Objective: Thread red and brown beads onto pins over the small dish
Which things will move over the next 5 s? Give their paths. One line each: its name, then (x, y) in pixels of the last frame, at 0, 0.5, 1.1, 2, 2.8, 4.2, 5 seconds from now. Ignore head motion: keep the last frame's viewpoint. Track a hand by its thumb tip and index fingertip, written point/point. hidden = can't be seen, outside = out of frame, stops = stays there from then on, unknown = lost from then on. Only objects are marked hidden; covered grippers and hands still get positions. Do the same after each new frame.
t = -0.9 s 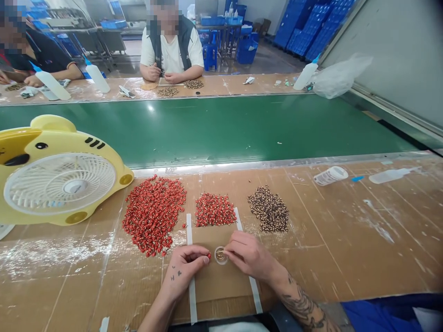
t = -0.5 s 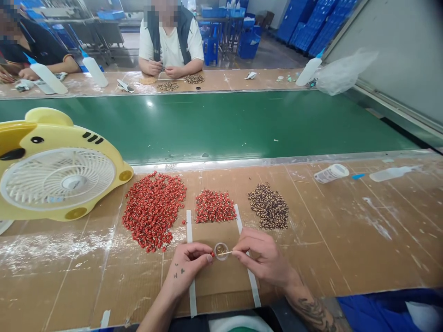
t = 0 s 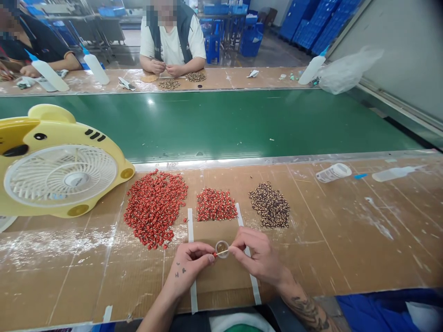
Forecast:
small red bead: (215, 255) (211, 249) (209, 251) (236, 253) (233, 249) hidden hidden
small brown bead: hidden hidden hidden (245, 244) (233, 247) hidden hidden
left hand: (215, 257)/(217, 255) (211, 251)/(211, 248) (210, 252)/(209, 249) (236, 255)/(234, 250) (234, 250)/(233, 250) (221, 251)/(230, 248) (193, 209)/(198, 207)
right hand: (230, 247)/(234, 255) (228, 244)/(235, 251) (256, 207)/(253, 211) (247, 248)/(244, 246) (237, 248)/(232, 248) (231, 249)/(225, 252) (239, 244)/(234, 244)

